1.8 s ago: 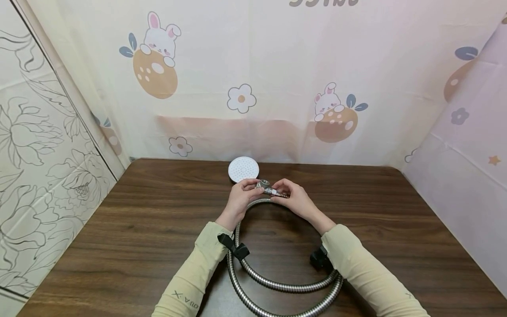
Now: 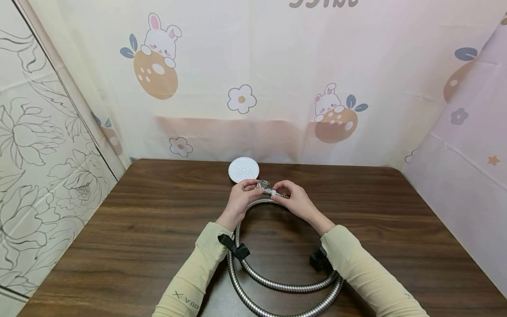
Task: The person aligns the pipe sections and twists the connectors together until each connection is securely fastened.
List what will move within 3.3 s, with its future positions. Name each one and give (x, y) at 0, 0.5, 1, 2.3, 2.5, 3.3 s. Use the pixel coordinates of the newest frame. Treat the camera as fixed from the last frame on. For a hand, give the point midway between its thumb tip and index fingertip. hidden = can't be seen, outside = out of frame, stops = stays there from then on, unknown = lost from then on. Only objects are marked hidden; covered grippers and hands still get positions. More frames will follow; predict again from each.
chrome angle valve: (264, 187) (264, 187) (265, 189) (267, 201) (267, 203) (267, 207)
left hand: (270, 186) (270, 187) (270, 188) (269, 202) (269, 204) (269, 207)
right hand: (280, 194) (280, 194) (280, 195) (283, 205) stops

